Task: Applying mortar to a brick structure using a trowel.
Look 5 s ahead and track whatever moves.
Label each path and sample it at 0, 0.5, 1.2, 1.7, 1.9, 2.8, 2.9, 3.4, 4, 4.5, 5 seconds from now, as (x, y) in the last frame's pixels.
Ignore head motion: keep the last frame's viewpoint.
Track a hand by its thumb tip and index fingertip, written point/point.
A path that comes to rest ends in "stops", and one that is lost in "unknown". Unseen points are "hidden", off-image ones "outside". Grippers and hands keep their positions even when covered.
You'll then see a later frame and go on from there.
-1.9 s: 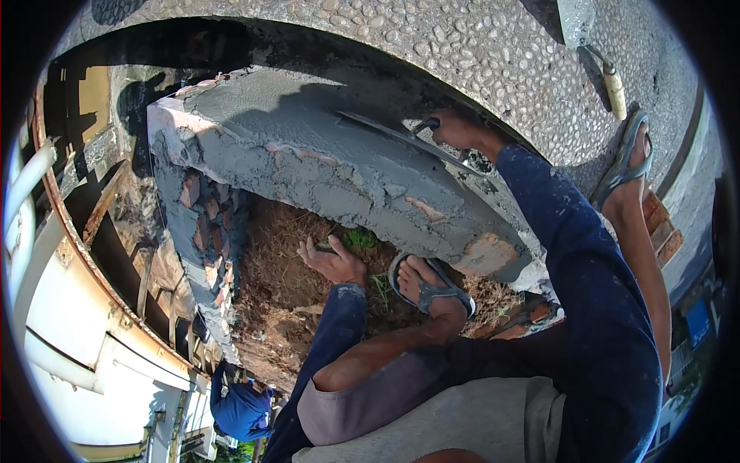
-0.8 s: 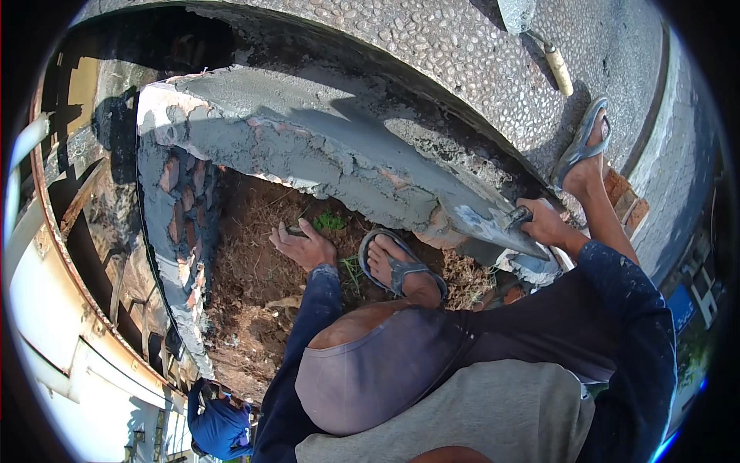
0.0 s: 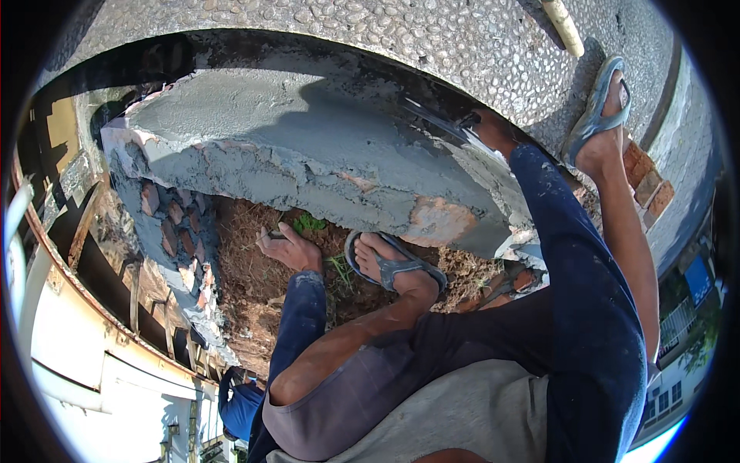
rectangular steel finishing trowel: (453, 131) (443, 143) (499, 205) (454, 145) (419, 137) (423, 130) (417, 132) (408, 157) (530, 203) (509, 194) (419, 146)
right hand: (475, 126)/(473, 110) (462, 138)/(459, 131) (524, 202)/(514, 185) (479, 145)/(474, 127) (444, 133)/(444, 117) (442, 126)/(438, 115) (436, 129)/(434, 117) (445, 150)/(435, 138) (556, 202)/(552, 188) (531, 197)/(533, 192) (446, 132)/(447, 131)

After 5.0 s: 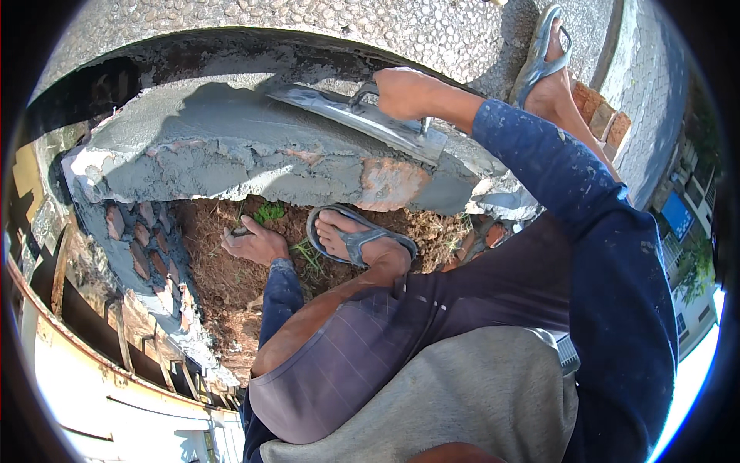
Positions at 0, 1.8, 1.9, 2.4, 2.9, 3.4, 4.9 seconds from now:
rectangular steel finishing trowel: (360, 118) (394, 113) (387, 110) (260, 101) (266, 102) (221, 96) (501, 164)
right hand: (383, 99)/(385, 99) (410, 108)/(400, 91) (403, 103)/(393, 88) (287, 88)/(276, 70) (285, 88)/(277, 74) (239, 84)/(231, 78) (491, 140)/(508, 135)

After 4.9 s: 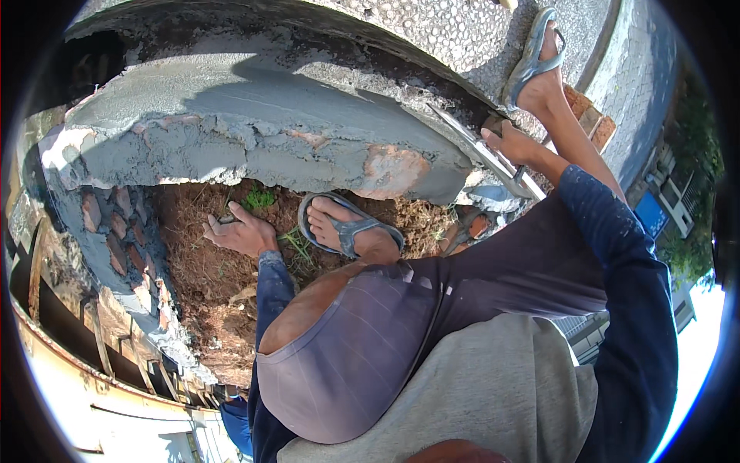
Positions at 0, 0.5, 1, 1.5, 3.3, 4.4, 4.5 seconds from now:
rectangular steel finishing trowel: (490, 156) (484, 155) (481, 147) (480, 140) (492, 150) (460, 128) (486, 140)
right hand: (482, 133)/(498, 130) (479, 135)/(494, 143) (472, 124)/(486, 137) (474, 120)/(491, 134) (496, 117)/(501, 104) (442, 88)/(453, 103) (476, 108)/(488, 122)

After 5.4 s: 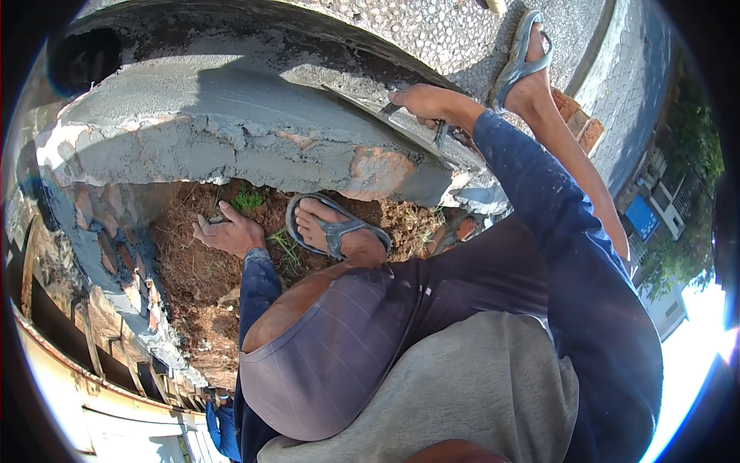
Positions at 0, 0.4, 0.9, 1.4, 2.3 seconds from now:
rectangular steel finishing trowel: (399, 125) (473, 143) (429, 137) (307, 98) (398, 112)
right hand: (392, 98)/(405, 110) (471, 124)/(483, 141) (414, 110)/(437, 131) (294, 66)/(313, 71) (399, 95)/(397, 96)

